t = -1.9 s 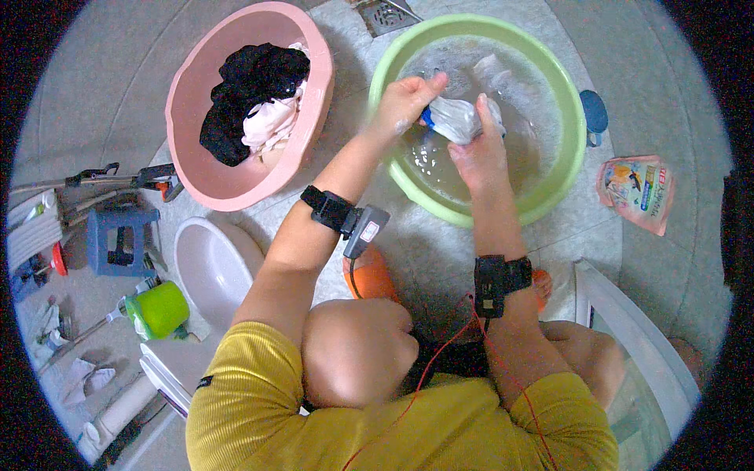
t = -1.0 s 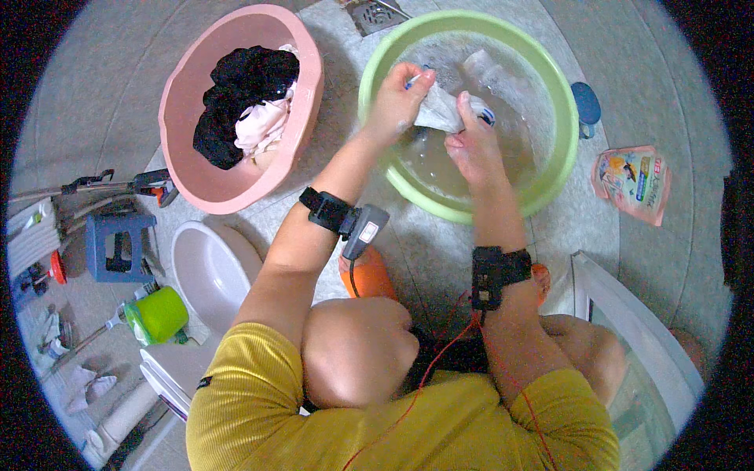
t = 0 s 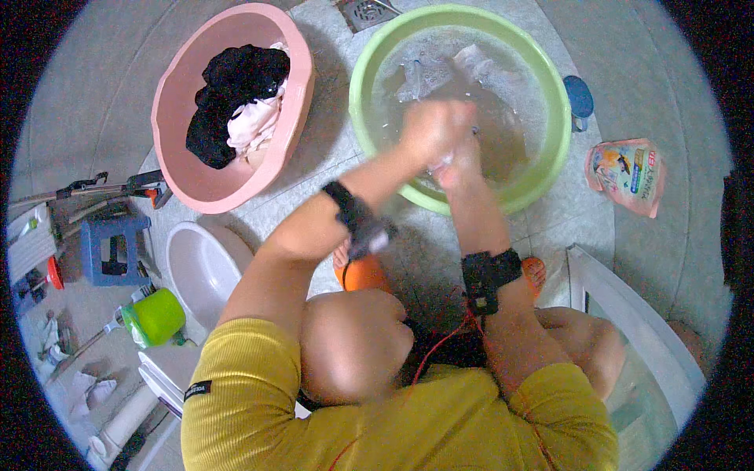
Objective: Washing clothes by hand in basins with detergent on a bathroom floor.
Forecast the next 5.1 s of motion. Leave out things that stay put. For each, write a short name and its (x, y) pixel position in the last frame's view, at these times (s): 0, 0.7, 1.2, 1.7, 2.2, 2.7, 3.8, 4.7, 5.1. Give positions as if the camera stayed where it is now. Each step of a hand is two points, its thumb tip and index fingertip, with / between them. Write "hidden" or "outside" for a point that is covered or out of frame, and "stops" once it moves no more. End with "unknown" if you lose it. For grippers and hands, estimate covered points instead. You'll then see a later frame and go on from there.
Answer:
white sock with blue toe and heel: (443, 162) (456, 113) (446, 102) (459, 111) (447, 92) (448, 97) (436, 141) (447, 148) (442, 136)
left hand: (470, 109)/(460, 120) (451, 65)/(443, 83) (434, 56)/(445, 77) (454, 99)/(455, 91) (425, 79)/(427, 79) (436, 83)/(443, 86) (469, 102)/(462, 107) (467, 102)/(460, 104) (460, 86)/(443, 98)
right hand: (459, 114)/(445, 114) (492, 95)/(472, 91) (472, 106)/(459, 116) (465, 99)/(452, 88) (488, 91)/(471, 88) (478, 93)/(454, 92) (461, 107)/(447, 102) (474, 118)/(454, 110) (469, 115)/(452, 114)

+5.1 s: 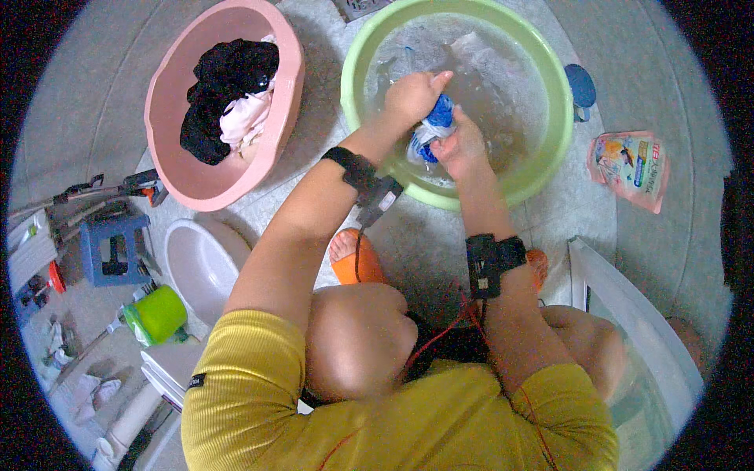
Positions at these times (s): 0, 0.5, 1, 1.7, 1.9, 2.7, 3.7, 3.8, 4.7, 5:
white sock with blue toe and heel: (432, 127) (433, 124) (432, 111) (437, 126) (431, 132) (443, 148) (426, 134) (448, 135) (448, 107) (451, 101)
left hand: (449, 75)/(432, 88) (447, 85)/(443, 96) (451, 75)/(440, 81) (465, 84)/(459, 90) (459, 85)/(451, 93) (477, 96)/(470, 97) (448, 82)/(438, 87) (454, 90)/(445, 96) (445, 80)/(438, 79) (447, 87)/(437, 84)
right hand: (459, 105)/(442, 104) (457, 108)/(446, 109) (452, 85)/(431, 88) (449, 100)/(437, 107) (439, 107)/(428, 114) (441, 109)/(430, 116) (429, 119)/(420, 127) (447, 106)/(435, 110) (475, 89)/(455, 95) (479, 85)/(464, 89)

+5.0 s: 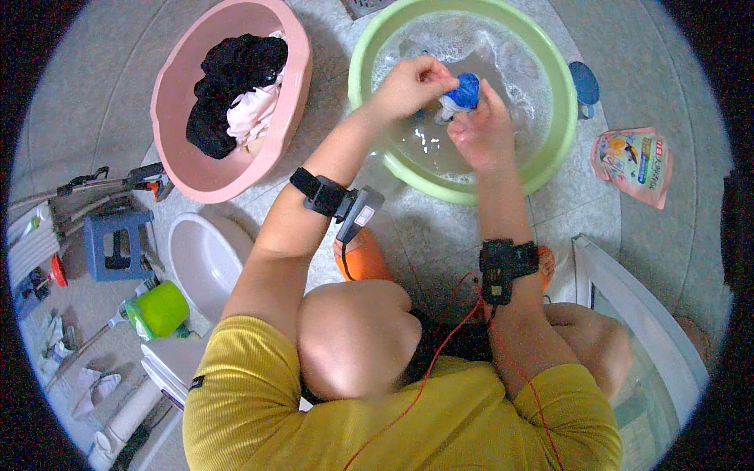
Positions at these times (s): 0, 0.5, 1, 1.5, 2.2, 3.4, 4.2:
white sock with blue toe and heel: (459, 95) (457, 97) (448, 120) (440, 141) (433, 140) (439, 133) (451, 109)
left hand: (456, 82)/(446, 79) (460, 71)/(450, 74) (506, 120)/(480, 119) (460, 86)/(451, 97) (462, 80)/(451, 82) (462, 71)/(444, 80) (447, 84)/(441, 86)
right hand: (487, 80)/(472, 84) (480, 79)/(469, 90) (472, 91)/(453, 91) (448, 108)/(439, 102) (445, 111)/(435, 108) (462, 105)/(446, 100) (468, 105)/(458, 99)

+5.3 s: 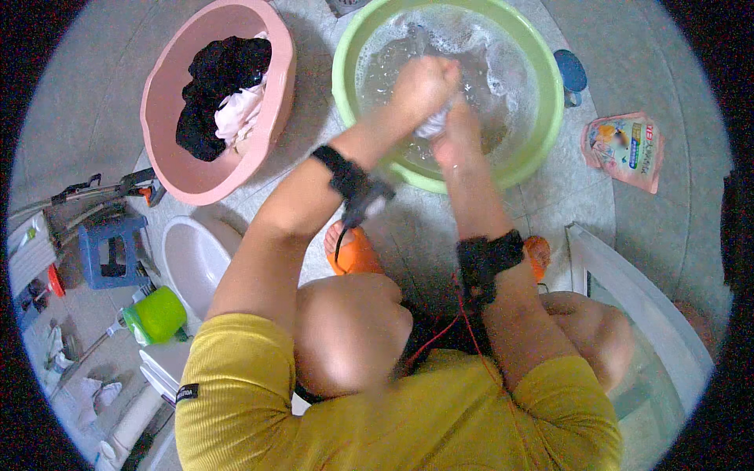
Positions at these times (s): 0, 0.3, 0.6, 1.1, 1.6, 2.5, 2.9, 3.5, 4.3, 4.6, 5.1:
white sock with blue toe and heel: (432, 122) (424, 121) (418, 119) (428, 115) (444, 104) (456, 84) (449, 98) (438, 118) (449, 102) (450, 93) hidden
left hand: (478, 89)/(470, 93) (470, 80)/(462, 85) (432, 64)/(422, 75) (415, 104)/(402, 97) (457, 98)/(455, 89) (428, 67)/(423, 71) (496, 110)/(477, 108) (463, 81)/(454, 86) (434, 75)/(427, 80) (452, 69)/(437, 72) (463, 73)/(452, 78)
right hand: (467, 90)/(454, 85) (478, 96)/(460, 92) (432, 92)/(420, 95) (447, 106)/(439, 106) (469, 89)/(448, 90) (496, 79)/(476, 72) (480, 84)/(464, 81) (457, 94)/(443, 92) (483, 91)/(460, 94) (483, 81)/(464, 80) (451, 89)/(442, 92)

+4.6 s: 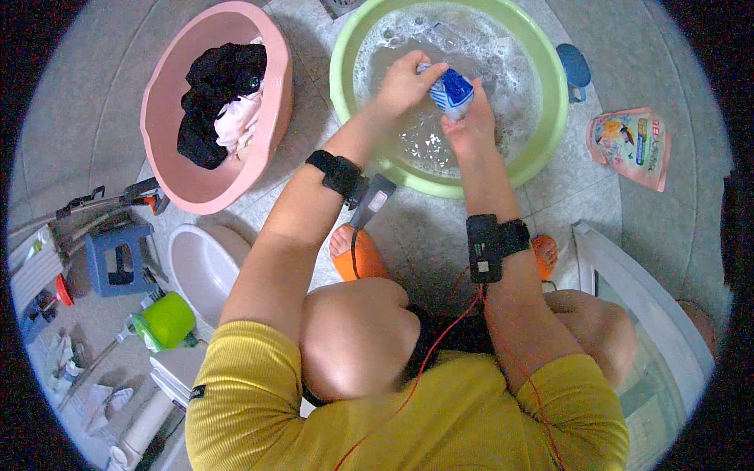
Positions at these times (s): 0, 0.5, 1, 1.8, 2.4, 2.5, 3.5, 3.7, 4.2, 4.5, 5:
white sock with blue toe and heel: (449, 92) hidden hidden (444, 112) (444, 97) (447, 99) (443, 106) (451, 119) (453, 103) (463, 97) (478, 116)
left hand: (450, 67)/(435, 71) (462, 72)/(451, 77) (464, 85)/(457, 85) (439, 86)/(423, 86) (431, 70)/(427, 71) (435, 69)/(432, 70) (437, 66)/(422, 70) (425, 108)/(417, 98) (445, 82)/(449, 79) (432, 42)/(440, 39) (441, 72)/(440, 65)
right hand: (482, 79)/(463, 78) (450, 87)/(441, 92) (446, 94)/(436, 95) (467, 106)/(450, 106) (470, 86)/(455, 83) (475, 82)/(456, 78) (466, 86)/(449, 88) (475, 105)/(461, 104) (485, 70)/(449, 75) (461, 83)/(463, 67) (498, 83)/(482, 94)

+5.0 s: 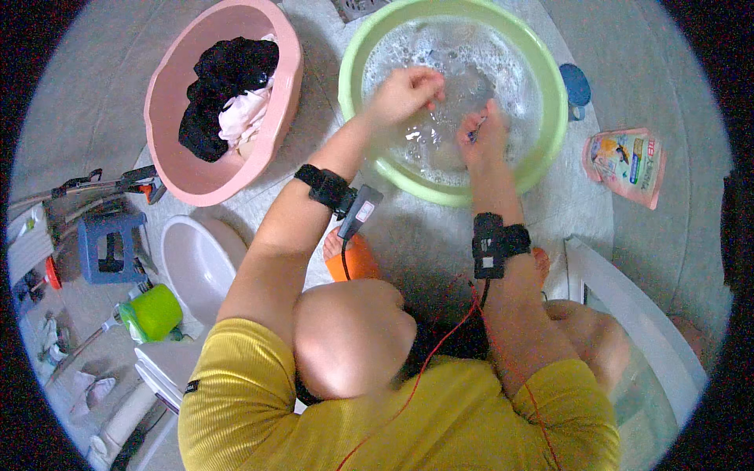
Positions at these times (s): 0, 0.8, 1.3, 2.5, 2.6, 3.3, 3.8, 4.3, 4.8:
white sock with blue toe and heel: (476, 127) (468, 109) (475, 106) (438, 107) (432, 99) (393, 65) (367, 101) (383, 95) (402, 90)
white sock with blue toe and heel: hidden hidden hidden (452, 129) (450, 122) (453, 114) (403, 123) (472, 100) (476, 96)
left hand: (442, 81)/(442, 75) (427, 53)/(423, 43) (476, 119)/(470, 92) (446, 98)/(451, 106) (440, 83)/(446, 92) (425, 65)/(405, 71) (388, 114)/(364, 95) (421, 159)/(418, 140) (411, 92)/(392, 87)
right hand: (497, 96)/(481, 106) (487, 86)/(469, 86) (502, 86)/(469, 83) (461, 89)/(444, 93) (463, 89)/(447, 94) (464, 94)/(453, 96) (422, 103)/(411, 106) (501, 86)/(486, 81) (500, 82)/(478, 76)

